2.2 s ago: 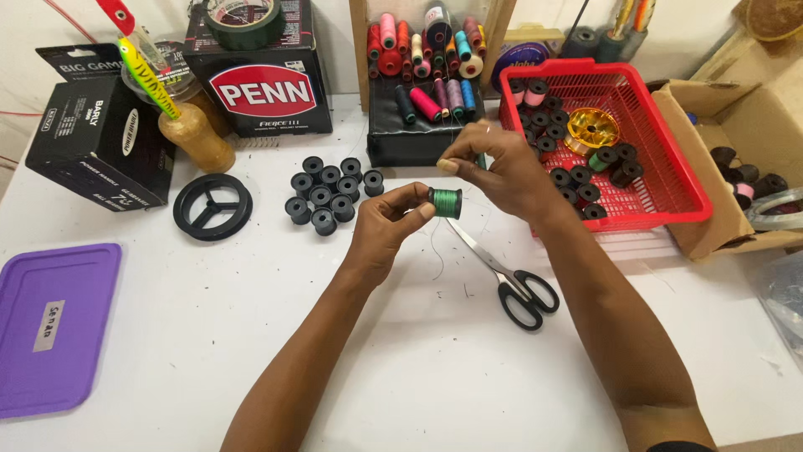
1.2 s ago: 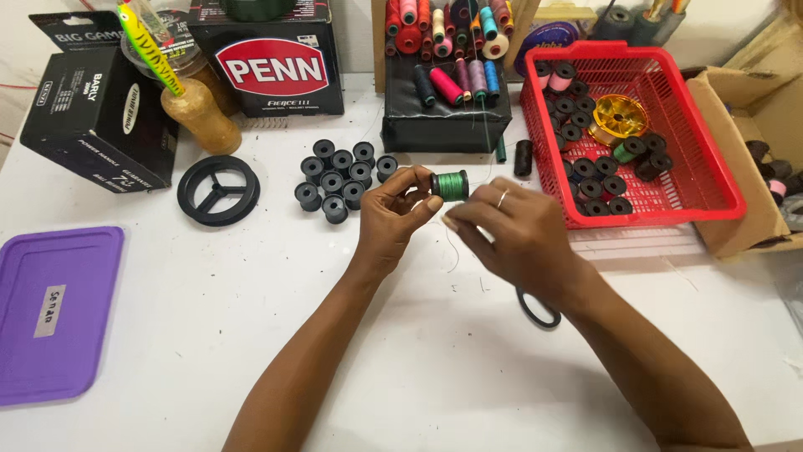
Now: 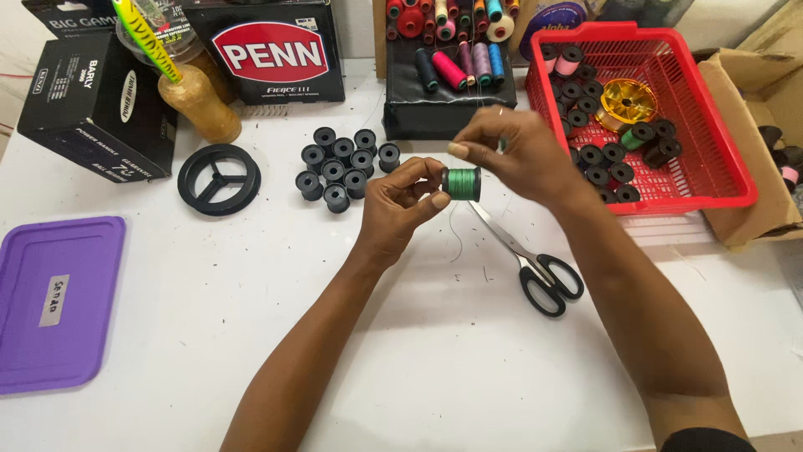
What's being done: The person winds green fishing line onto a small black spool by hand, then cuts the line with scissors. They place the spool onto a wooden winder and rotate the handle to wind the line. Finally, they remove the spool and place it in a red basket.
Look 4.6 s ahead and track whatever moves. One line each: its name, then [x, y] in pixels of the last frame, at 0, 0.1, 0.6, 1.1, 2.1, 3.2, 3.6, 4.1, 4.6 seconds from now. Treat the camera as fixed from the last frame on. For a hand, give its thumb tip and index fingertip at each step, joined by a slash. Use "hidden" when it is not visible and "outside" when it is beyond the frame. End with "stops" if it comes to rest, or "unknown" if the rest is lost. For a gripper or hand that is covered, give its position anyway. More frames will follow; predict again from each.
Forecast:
right hand: [456, 146]/[453, 152] [449, 180]/[449, 182] [450, 146]/[457, 143] [461, 187]/[460, 187] [457, 181]/[460, 180] [460, 164]/[456, 167] [468, 172]/[471, 170] [462, 209]/[462, 210] [449, 223]/[450, 218]

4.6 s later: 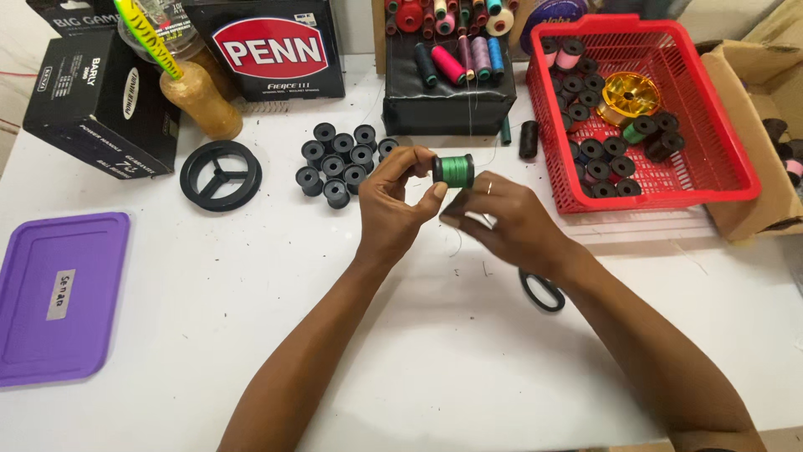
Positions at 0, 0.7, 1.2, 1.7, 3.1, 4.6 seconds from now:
small black spool with green line: [454, 171] [455, 166] [459, 176] [467, 185] [467, 186] [474, 190]
left hand: [447, 183]/[435, 159] [448, 181]/[435, 155] [453, 188]/[440, 162] [458, 198]/[448, 168] [461, 198]/[450, 169] [468, 203]/[459, 166]
right hand: [446, 216]/[448, 212] [447, 223]/[447, 223] [452, 178]/[454, 178] [460, 151]/[464, 151] [472, 158]/[473, 159] [478, 148]/[479, 151]

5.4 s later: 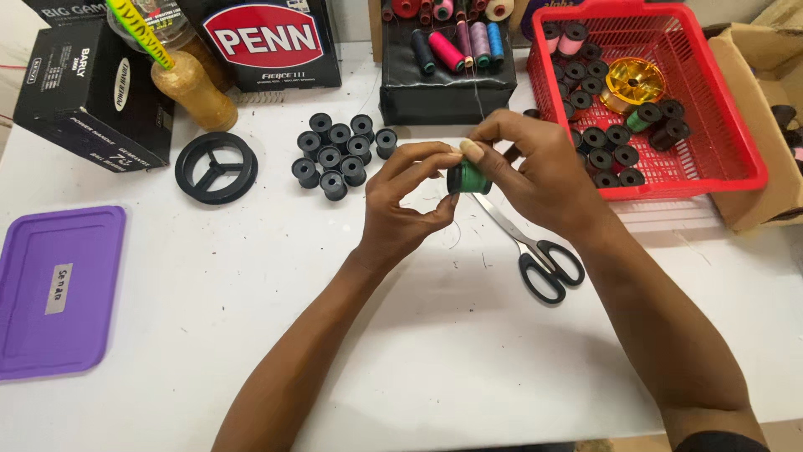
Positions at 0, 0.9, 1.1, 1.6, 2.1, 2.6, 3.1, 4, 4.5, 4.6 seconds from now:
left hand: [458, 191]/[459, 156] [463, 189]/[450, 150] [460, 187]/[447, 151] [474, 207]/[465, 164] [464, 199]/[458, 171] [456, 183]/[444, 150] [465, 194]/[455, 158] [465, 189]/[452, 155] [459, 188]/[449, 152] [457, 179]/[446, 146]
right hand: [468, 145]/[468, 150] [457, 179]/[454, 181] [462, 206]/[465, 204] [461, 161]/[458, 167] [463, 157]/[478, 158] [458, 220]/[456, 217] [461, 176]/[464, 173] [459, 231]/[455, 228] [460, 183]/[459, 179] [459, 216]/[460, 212]

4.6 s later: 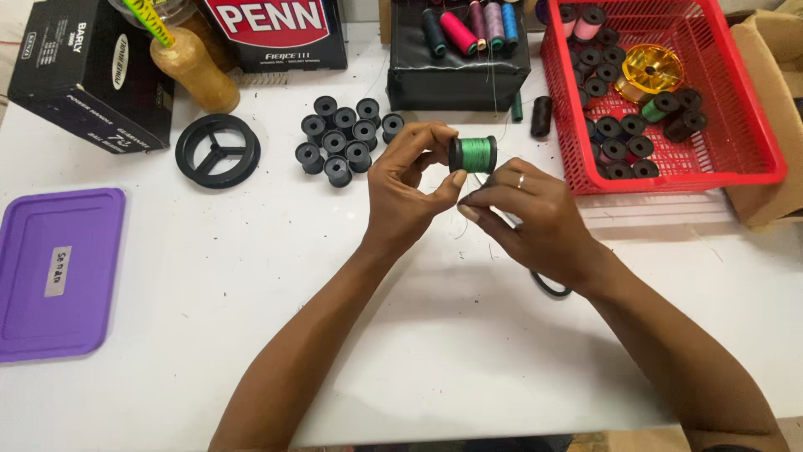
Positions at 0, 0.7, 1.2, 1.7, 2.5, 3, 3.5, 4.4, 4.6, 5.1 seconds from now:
small black spool with green line: [473, 154] [474, 155] [484, 160] [493, 176] [492, 171] [502, 177] [488, 173] [492, 176] [479, 153] [482, 164]
left hand: [467, 170]/[456, 135] [469, 175]/[459, 135] [478, 178]/[471, 144] [475, 181]/[482, 160] [479, 181]/[483, 155] [484, 183]/[498, 177] [492, 189]/[481, 143] [484, 194]/[477, 159] [473, 172]/[467, 140] [479, 183]/[470, 147]
right hand: [468, 208]/[469, 204] [469, 207]/[472, 208] [481, 174]/[482, 171] [485, 138]/[488, 145] [483, 152]/[479, 160] [507, 124]/[507, 129] [494, 140]/[495, 148] [485, 135]/[489, 137] [475, 192]/[486, 192] [482, 150]/[480, 151]

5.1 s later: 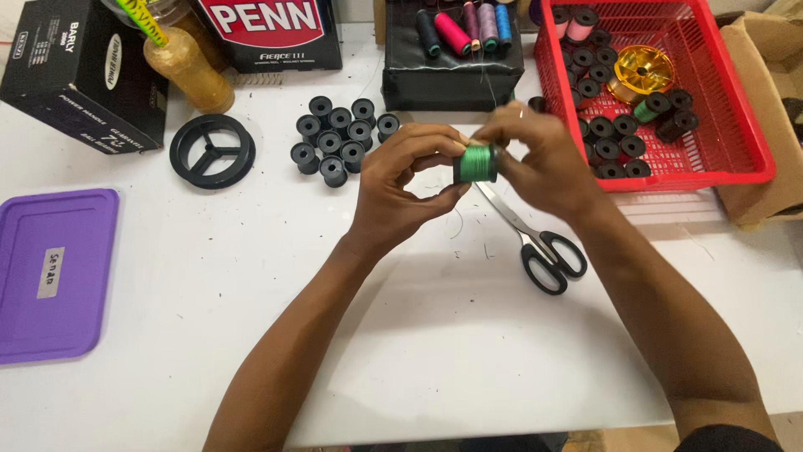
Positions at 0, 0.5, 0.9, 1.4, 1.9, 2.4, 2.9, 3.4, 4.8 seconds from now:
small black spool with green line: [476, 163] [488, 177] [477, 159] [472, 154] [478, 158] [482, 169] [490, 169] [478, 167] [465, 151]
left hand: [473, 182]/[463, 147] [480, 190]/[480, 165] [471, 173]/[470, 150] [469, 172]/[466, 144] [472, 174]/[469, 144] [472, 179]/[477, 161] [474, 176]/[483, 180] [476, 182]/[469, 144] [457, 168]/[456, 134]
right hand: [476, 149]/[474, 151] [483, 119]/[491, 123] [483, 194]/[485, 190] [472, 203]/[473, 201] [472, 185]/[477, 187] [482, 147]/[475, 153] [490, 135]/[487, 138] [490, 157]/[490, 162] [473, 202]/[471, 206]

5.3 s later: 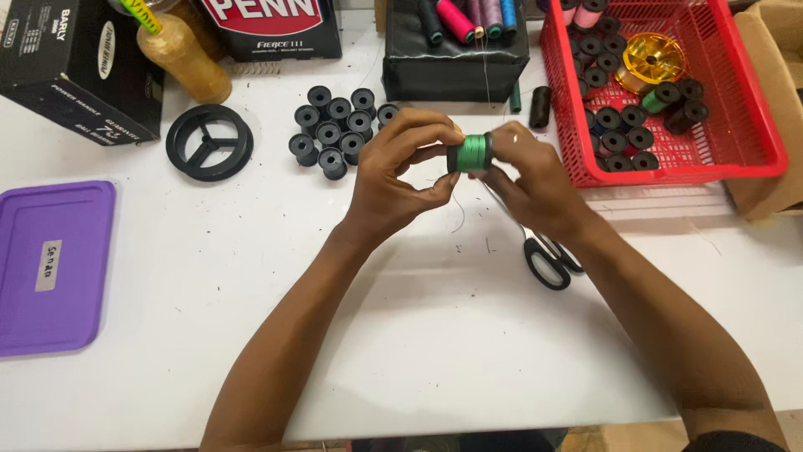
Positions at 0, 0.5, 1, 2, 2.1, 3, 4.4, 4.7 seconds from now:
left hand: [454, 172]/[459, 138] [459, 174]/[463, 143] [469, 184]/[475, 153] [456, 156]/[458, 132] [453, 160]/[464, 138] [462, 171]/[469, 155] [464, 169]/[473, 159] [465, 163]/[475, 151]
right hand: [474, 170]/[476, 164] [482, 126]/[487, 129] [485, 112]/[487, 124] [475, 183]/[475, 188] [482, 178]/[485, 181] [486, 132]/[483, 134] [490, 132]/[490, 136] [490, 185]/[492, 187]

